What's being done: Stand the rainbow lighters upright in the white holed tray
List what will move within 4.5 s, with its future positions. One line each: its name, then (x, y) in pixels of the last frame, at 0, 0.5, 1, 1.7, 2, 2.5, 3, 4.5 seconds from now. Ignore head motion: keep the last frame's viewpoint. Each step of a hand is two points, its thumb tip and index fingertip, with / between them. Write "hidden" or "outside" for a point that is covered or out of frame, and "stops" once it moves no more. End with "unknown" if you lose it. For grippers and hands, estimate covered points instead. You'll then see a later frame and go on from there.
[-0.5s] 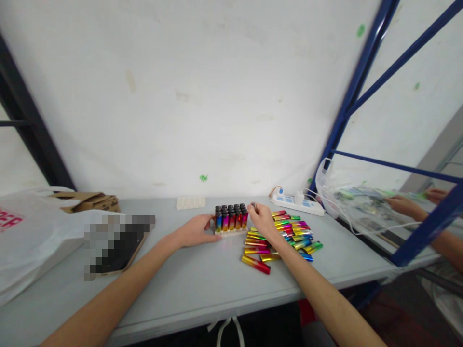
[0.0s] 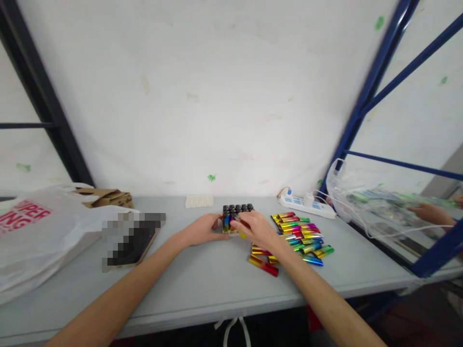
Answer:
gold and silver rainbow lighter: (238, 227) (230, 227) (228, 228) (226, 223) stops
blue and gold rainbow lighter: hidden hidden hidden (267, 229) (270, 205) (257, 203) (258, 211) (237, 228)
right hand: (233, 223)/(240, 229) (228, 229)/(233, 231) (231, 224)/(241, 232) (264, 228)/(265, 228) (267, 205)/(265, 205) (258, 193)/(252, 205) (256, 200)/(260, 217) (233, 223)/(237, 223)

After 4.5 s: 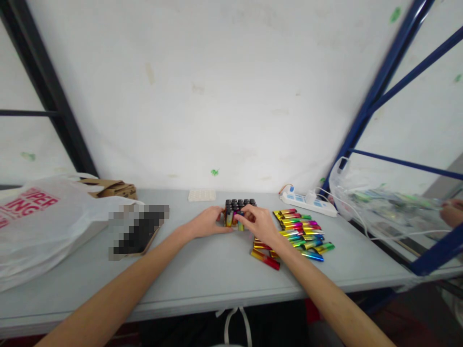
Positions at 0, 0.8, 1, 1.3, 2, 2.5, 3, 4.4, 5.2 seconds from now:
green and gold rainbow lighter: hidden hidden hidden hidden (266, 231) (257, 197) hidden (251, 211) (244, 215)
right hand: (236, 216)/(240, 217) (236, 215)/(241, 216) (237, 216)/(239, 217) (232, 217)/(240, 217) (266, 232)/(266, 231) (252, 190)/(252, 201) unknown

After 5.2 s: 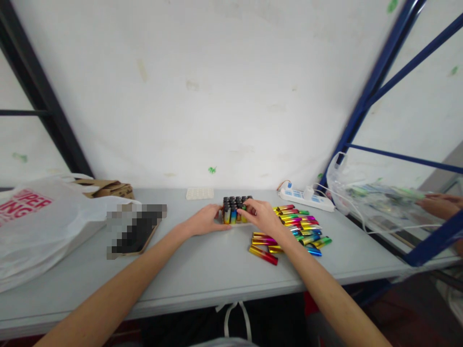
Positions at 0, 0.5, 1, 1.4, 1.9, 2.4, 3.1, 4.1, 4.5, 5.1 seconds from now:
red and gold rainbow lighter: (263, 234) (263, 234) (263, 234) (263, 234) (261, 227) (261, 212) (258, 193) (255, 207) (254, 208) (249, 207)
left hand: (232, 227)/(227, 216) (232, 227)/(227, 216) (232, 227)/(227, 216) (233, 227)/(226, 217) (235, 225)/(226, 216) (241, 220)/(227, 212) (233, 228)/(225, 215) stops
right hand: (239, 211)/(243, 210) (238, 214)/(240, 208) (243, 209)/(244, 206) (265, 232)/(266, 231) (263, 228)/(263, 228) (263, 215)/(260, 211) (257, 183)/(251, 187) (253, 198)/(256, 213) (253, 201)/(256, 213) (247, 201)/(247, 203)

